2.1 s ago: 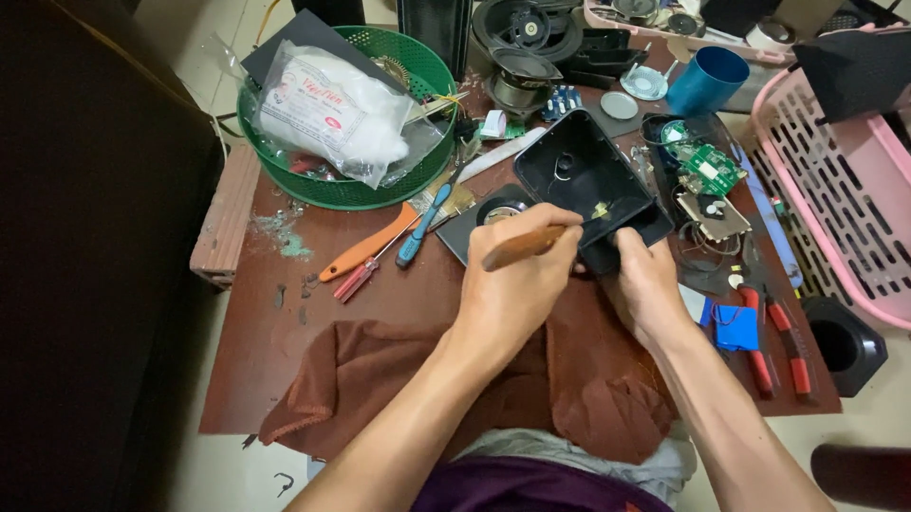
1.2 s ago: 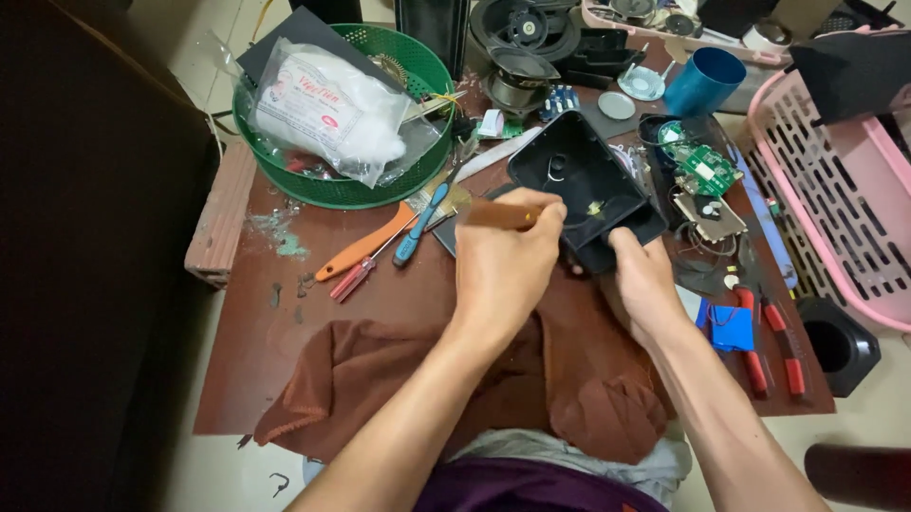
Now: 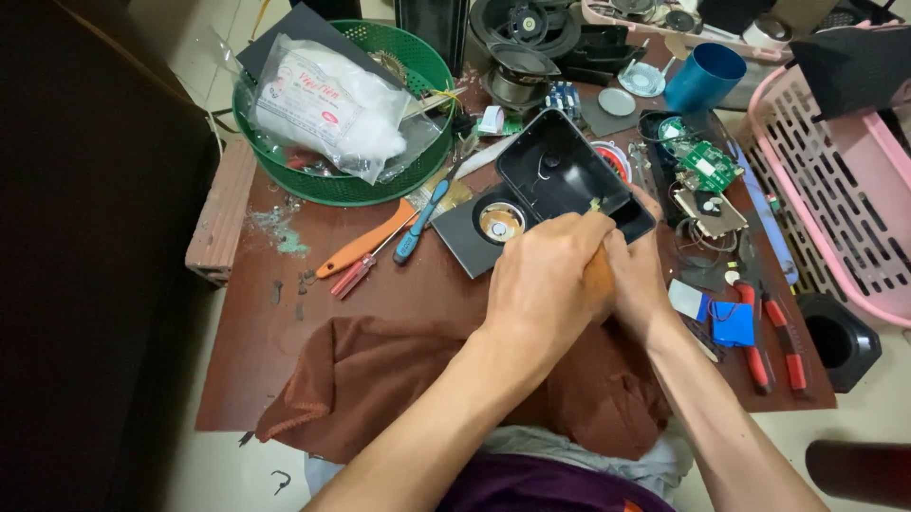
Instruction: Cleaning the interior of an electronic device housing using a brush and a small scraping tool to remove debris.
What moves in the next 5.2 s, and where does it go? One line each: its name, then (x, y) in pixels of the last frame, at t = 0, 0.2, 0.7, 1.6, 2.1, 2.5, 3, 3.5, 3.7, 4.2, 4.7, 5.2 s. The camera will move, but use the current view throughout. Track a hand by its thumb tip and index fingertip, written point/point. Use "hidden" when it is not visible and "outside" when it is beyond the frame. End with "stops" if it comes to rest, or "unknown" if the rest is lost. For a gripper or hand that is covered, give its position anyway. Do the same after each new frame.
wooden-handled scraping knife: (598, 256) (577, 240) (535, 208) (530, 246) (569, 273) (605, 285) (532, 232) (527, 222) (550, 246) (577, 251) (511, 194) (573, 253)
left hand: (591, 261)/(606, 240) (581, 222)/(594, 215) (562, 201)/(568, 195) (548, 236)/(564, 225) (589, 259)/(602, 247) (589, 270)/(609, 251) (563, 219)/(566, 209) (559, 216)/(566, 206) (577, 234)/(586, 224) (588, 239)/(598, 233) (549, 196)/(555, 187) (584, 243)/(596, 233)
right hand: (612, 236)/(625, 192) (602, 221)/(618, 178) (594, 223)/(591, 195) (586, 226)/(590, 198) (601, 223)/(605, 209) (606, 229)/(609, 206) (597, 228)/(599, 205) (583, 214)/(596, 186) (598, 217)/(608, 205) (611, 226)/(625, 183) (594, 227)/(606, 187) (603, 222)/(622, 183)

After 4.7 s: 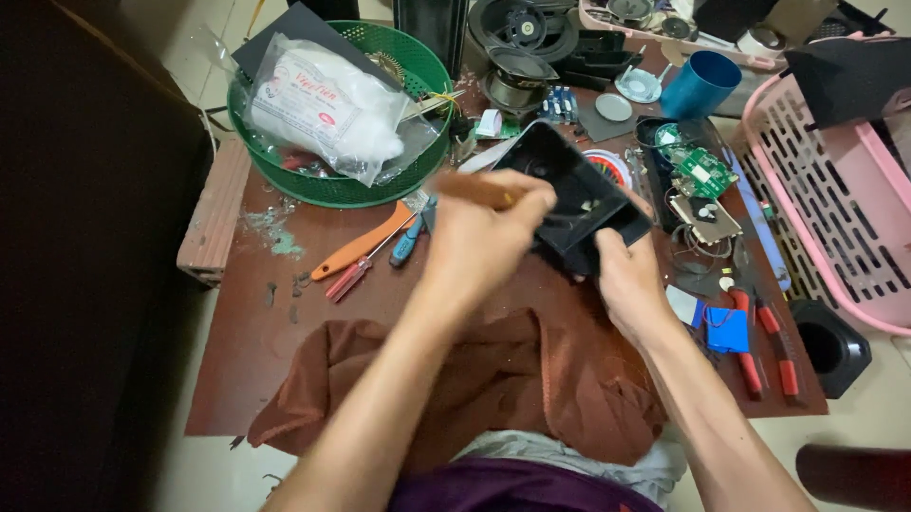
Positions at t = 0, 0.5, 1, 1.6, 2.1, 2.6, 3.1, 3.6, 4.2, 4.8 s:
black plastic speaker housing: (574, 195) (567, 183) (572, 180) (565, 192) (562, 189) (563, 197) (561, 202) (557, 196) (557, 193) (559, 208)
wooden-handled scraping knife: (510, 198) (571, 258) (539, 235) (509, 225) (579, 272) (505, 220) (480, 210) (552, 254) (602, 274) (497, 177)
left hand: (548, 200)/(554, 191) (583, 248)/(594, 238) (571, 217)/(582, 209) (542, 219)/(549, 206) (583, 265)/(596, 249) (538, 210)/(547, 205) (521, 192)/(517, 197) (578, 240)/(584, 225) (576, 276)/(588, 261) (525, 182)/(533, 175)
right hand: (592, 231)/(604, 192) (601, 226)/(619, 188) (602, 233)/(596, 224) (599, 230)/(600, 197) (605, 233)/(612, 182) (598, 232)/(602, 184) (603, 235)/(604, 181) (606, 228)/(610, 176) (608, 234)/(607, 183) (595, 233)/(592, 179)

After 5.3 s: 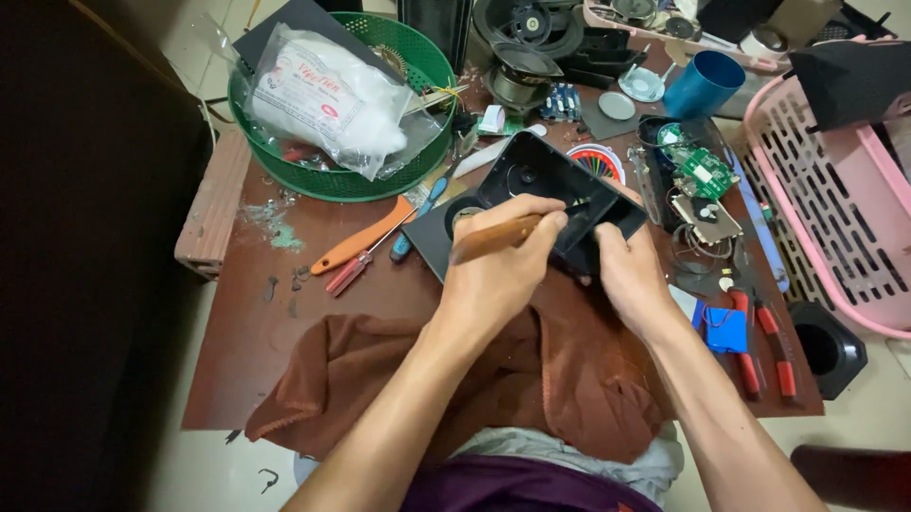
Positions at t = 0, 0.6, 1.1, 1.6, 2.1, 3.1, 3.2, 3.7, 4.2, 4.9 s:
wooden-handled scraping knife: (527, 226) (594, 265) (548, 247) (594, 280) (604, 277) (496, 204) (515, 224) (586, 276) (517, 236) (515, 233)
left hand: (557, 216)/(565, 204) (592, 289)/(608, 246) (571, 227)/(584, 219) (592, 269)/(592, 252) (583, 276)/(599, 260) (533, 194)/(533, 188) (547, 211)/(555, 205) (588, 262)/(587, 248) (542, 217)/(552, 217) (544, 213)/(552, 211)
right hand: (592, 215)/(589, 197) (610, 214)/(602, 174) (603, 220)/(613, 171) (601, 208)/(596, 188) (606, 216)/(607, 179) (596, 220)/(590, 194) (587, 218)/(582, 202) (600, 215)/(605, 177) (592, 204)/(592, 190) (591, 208)/(580, 212)

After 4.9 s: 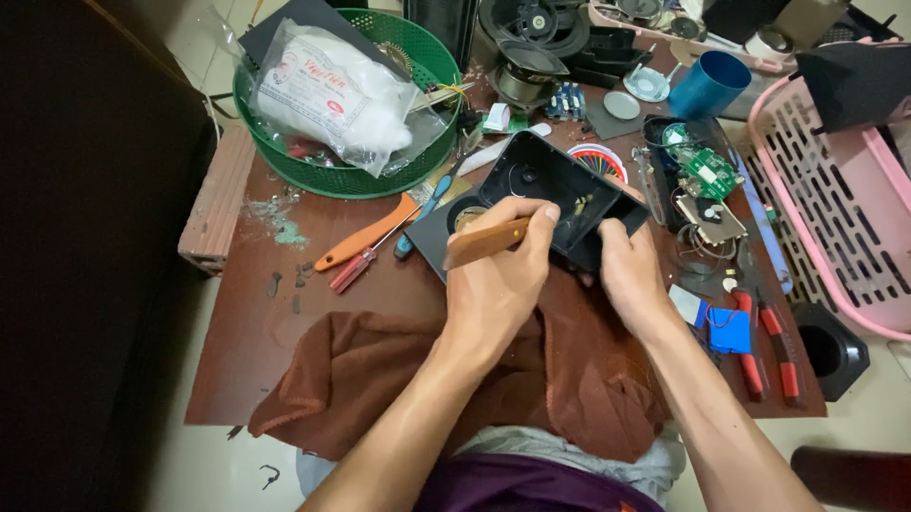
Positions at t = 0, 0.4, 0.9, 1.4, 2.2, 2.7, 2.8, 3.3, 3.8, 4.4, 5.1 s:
wooden-handled scraping knife: (518, 230) (513, 216) (518, 208) (525, 225) (522, 246) (545, 235) (532, 226) (500, 192) (528, 266) (525, 252) (518, 192)
left hand: (548, 211)/(556, 209) (545, 209)/(554, 201) (542, 202)/(557, 198) (539, 219)/(554, 211) (549, 242)/(564, 223) (553, 240)/(567, 214) (534, 222)/(558, 204) (523, 194)/(536, 185) (566, 273)/(555, 225) (544, 242)/(561, 230) (541, 191)/(552, 184)
right hand: (595, 206)/(584, 211) (598, 215)/(580, 219) (599, 229)/(593, 179) (609, 224)/(605, 175) (611, 224)/(603, 172) (604, 228)/(591, 170) (598, 227)/(585, 170) (606, 223)/(596, 173) (604, 220)/(596, 166) (605, 227)/(592, 174) (607, 220)/(595, 175)

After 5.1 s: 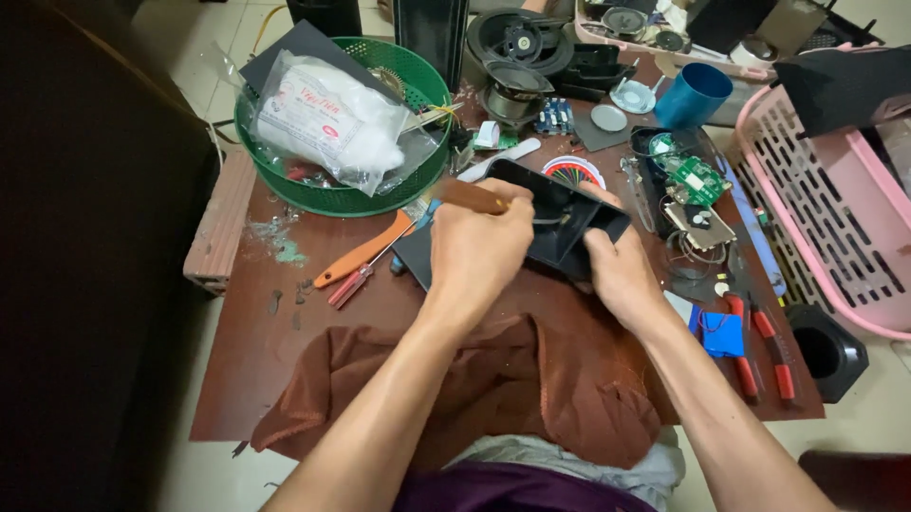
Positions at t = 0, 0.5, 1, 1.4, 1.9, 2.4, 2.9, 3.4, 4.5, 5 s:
wooden-handled scraping knife: (501, 206) (503, 245) (497, 242) (517, 230) (498, 192) (494, 248) (505, 254) (504, 254) (504, 219) (524, 261)
left hand: (523, 205)/(533, 197) (514, 236)/(537, 223) (514, 232)/(533, 222) (523, 226)/(537, 217) (508, 199)/(516, 215) (512, 231)/(522, 225) (527, 247)/(539, 237) (524, 243)/(536, 235) (513, 217)/(523, 217) (536, 248)/(547, 238)

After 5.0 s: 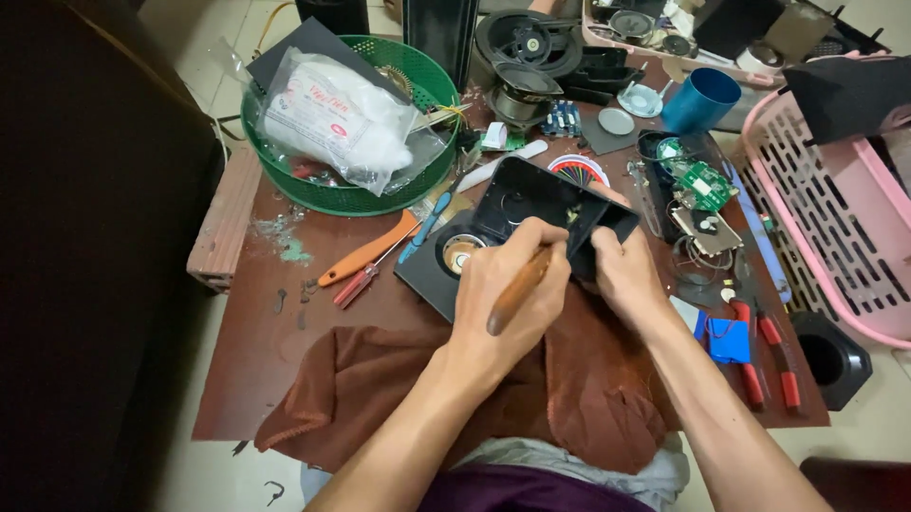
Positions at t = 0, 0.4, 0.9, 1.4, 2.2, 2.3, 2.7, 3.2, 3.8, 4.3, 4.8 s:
black plastic speaker housing: (555, 212) (552, 210) (556, 210) (566, 200) (569, 195) (573, 191) (558, 201) (565, 201) (565, 197) (570, 210) (620, 177)
wooden-handled scraping knife: (538, 265) (579, 280) (541, 258) (576, 288) (574, 279) (568, 278) (608, 265) (540, 235) (598, 276) (493, 212) (563, 308)
left hand: (550, 252)/(562, 242) (581, 259)/(578, 250) (559, 239)/(565, 235) (583, 275)/(584, 256) (594, 260)/(592, 247) (591, 258)/(590, 246) (594, 266)/(590, 241) (567, 222)/(571, 225) (593, 269)/(596, 243) (533, 199)/(535, 204) (576, 281)/(587, 266)
right hand: (602, 226)/(593, 184) (596, 231)/(594, 180) (603, 229)/(600, 176) (608, 233)/(609, 181) (615, 236)/(619, 184) (608, 235)/(612, 197) (605, 231)/(615, 186) (609, 238)/(617, 184) (597, 242)/(621, 192) (609, 242)/(624, 182) (644, 223)/(673, 189)

